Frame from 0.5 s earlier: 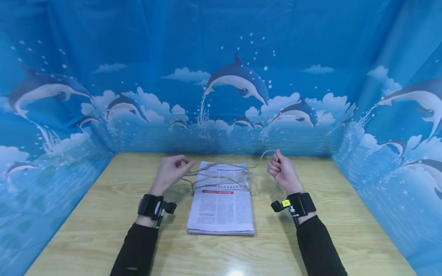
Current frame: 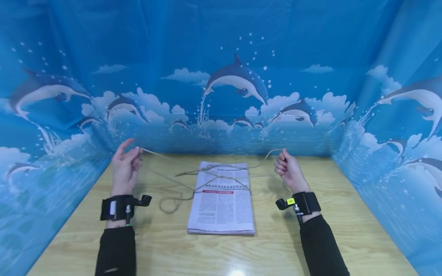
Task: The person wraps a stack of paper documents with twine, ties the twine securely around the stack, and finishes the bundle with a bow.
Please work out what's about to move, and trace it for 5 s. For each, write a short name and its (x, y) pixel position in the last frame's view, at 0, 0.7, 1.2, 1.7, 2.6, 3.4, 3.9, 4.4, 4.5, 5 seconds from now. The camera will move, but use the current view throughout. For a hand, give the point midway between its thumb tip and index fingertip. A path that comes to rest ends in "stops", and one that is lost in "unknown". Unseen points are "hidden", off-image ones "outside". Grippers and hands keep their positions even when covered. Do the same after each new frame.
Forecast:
length of brown twine: (220, 178) (220, 187) stops
left hand: (134, 143) (142, 163) (183, 181) (143, 165) (194, 189) (193, 189) (193, 189) (194, 185) (194, 182) (194, 180)
right hand: (284, 155) (283, 155) (280, 155) (276, 154) (259, 186) (268, 181) (306, 171) unknown

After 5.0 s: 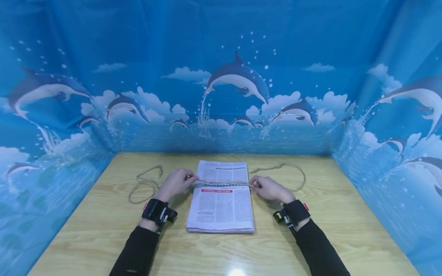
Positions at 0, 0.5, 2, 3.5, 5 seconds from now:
left hand: (194, 180) (197, 178) (202, 189) (204, 188) (219, 213)
right hand: (250, 187) (248, 179) (249, 185) (250, 192) (241, 176)

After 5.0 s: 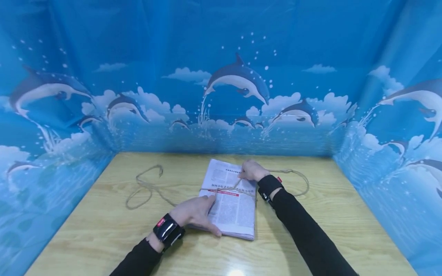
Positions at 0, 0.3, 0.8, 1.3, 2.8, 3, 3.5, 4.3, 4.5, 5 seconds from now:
stack of printed papers: (227, 196) (228, 193) (225, 189) (223, 189) (225, 191) (225, 191) (226, 192) (225, 191) (225, 192) (226, 187)
left hand: (218, 214) (211, 211) (196, 189) (191, 183) (185, 188) (186, 187) (188, 182) (194, 185) (194, 182) (195, 170)
right hand: (241, 177) (247, 178) (255, 190) (254, 189) (259, 188) (260, 190) (261, 191) (261, 191) (260, 191) (258, 186)

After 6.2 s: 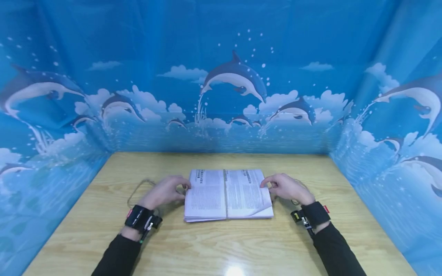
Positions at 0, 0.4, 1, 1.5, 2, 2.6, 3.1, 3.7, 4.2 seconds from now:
length of brown twine: (226, 192) (227, 191) (226, 192) (226, 192) (226, 191) (225, 191) (226, 191) (227, 192) (274, 184)
left hand: (188, 195) (187, 192) (183, 188) (173, 184) (188, 170) (200, 153) (227, 130) (266, 114) (279, 144)
right hand: (264, 189) (265, 186) (266, 184) (273, 178) (268, 163) (283, 142) (296, 140) (304, 138) (317, 138)

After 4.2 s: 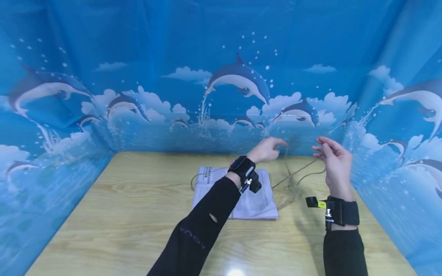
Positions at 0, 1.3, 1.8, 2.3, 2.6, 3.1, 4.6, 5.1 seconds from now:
length of brown twine: (276, 185) (271, 185) (268, 184) (258, 183) (252, 183) (241, 173) (232, 181) (233, 179)
left hand: (282, 146) (291, 161) (273, 138) (249, 122) (244, 112) (208, 108) (154, 155) (221, 173)
right hand: (320, 139) (308, 141) (299, 149) (287, 161) (277, 173) (270, 188) (289, 184) (281, 184)

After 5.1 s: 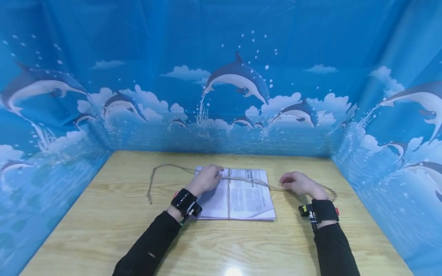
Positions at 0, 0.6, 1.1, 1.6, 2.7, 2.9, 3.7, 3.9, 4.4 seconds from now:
left hand: (219, 173) (222, 179) (222, 176) (218, 179) (227, 186) (231, 186) (227, 188) (228, 189) (233, 191)
right hand: (280, 185) (267, 184) (267, 182) (268, 180) (266, 183) stops

